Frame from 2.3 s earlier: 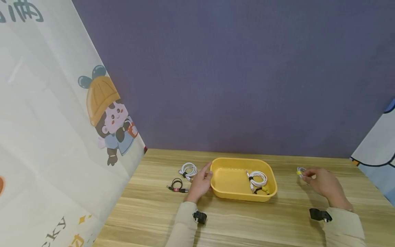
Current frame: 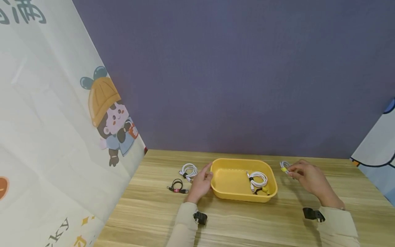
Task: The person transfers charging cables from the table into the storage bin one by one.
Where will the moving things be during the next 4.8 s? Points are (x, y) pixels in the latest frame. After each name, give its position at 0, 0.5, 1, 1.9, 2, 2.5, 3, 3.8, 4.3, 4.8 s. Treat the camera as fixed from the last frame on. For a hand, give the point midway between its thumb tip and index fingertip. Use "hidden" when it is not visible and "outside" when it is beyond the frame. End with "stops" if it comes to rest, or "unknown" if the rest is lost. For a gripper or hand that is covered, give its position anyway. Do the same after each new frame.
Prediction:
grey coiled cable with yellow tie: (285, 167) (281, 166) (279, 165) (270, 166) (269, 166) (265, 167) (262, 168) (255, 175) (252, 176) (249, 178)
right hand: (291, 175) (288, 174) (286, 174) (277, 174) (276, 174) (272, 175) (268, 177) (261, 183) (258, 184) (255, 186)

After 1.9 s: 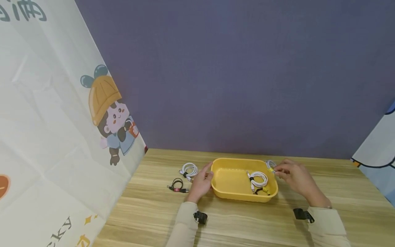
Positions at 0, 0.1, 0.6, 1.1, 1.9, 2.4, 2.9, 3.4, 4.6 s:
grey coiled cable with yellow tie: (271, 166) (270, 166) (266, 167) (263, 168) (256, 175) (252, 176) (250, 178) (246, 180) (242, 185)
right hand: (277, 174) (277, 174) (273, 175) (269, 177) (262, 183) (259, 184) (255, 186) (251, 189) (247, 192)

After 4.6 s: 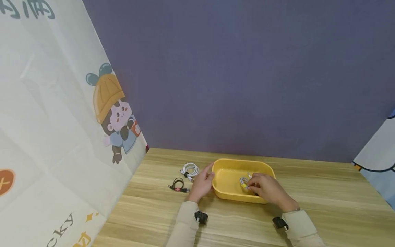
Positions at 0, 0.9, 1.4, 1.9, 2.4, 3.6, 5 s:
right hand: (249, 190) (248, 192) (245, 194) (245, 196) (244, 197) (255, 188) (275, 173)

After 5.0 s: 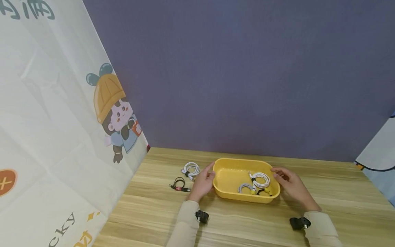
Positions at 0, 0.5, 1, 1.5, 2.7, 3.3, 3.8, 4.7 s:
left hand: (216, 168) (216, 168) (216, 168) (213, 167) (178, 179) (177, 183) stops

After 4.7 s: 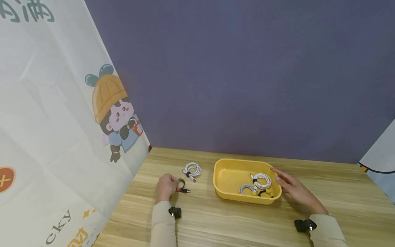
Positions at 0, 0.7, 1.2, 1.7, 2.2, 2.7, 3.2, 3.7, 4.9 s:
black coiled cable with red tie: (181, 186) (180, 177) (178, 178) (177, 180) (179, 179) (185, 175) (193, 169) (196, 167) (205, 167)
left hand: (178, 184) (178, 174) (177, 174) (176, 176) (179, 175) (184, 171) (191, 166) (194, 164) (203, 165)
right hand: (277, 174) (278, 174) (276, 179) (275, 184) (274, 183) (276, 180) (277, 173) stops

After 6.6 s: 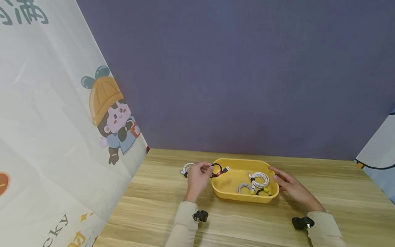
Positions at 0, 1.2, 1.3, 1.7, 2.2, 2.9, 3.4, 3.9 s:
black coiled cable with red tie: (217, 170) (225, 176) (225, 177) (226, 179) (226, 183) (227, 185) (227, 187) (226, 190)
left hand: (215, 168) (224, 172) (224, 173) (226, 175) (226, 177) (228, 181) (224, 184) (222, 186)

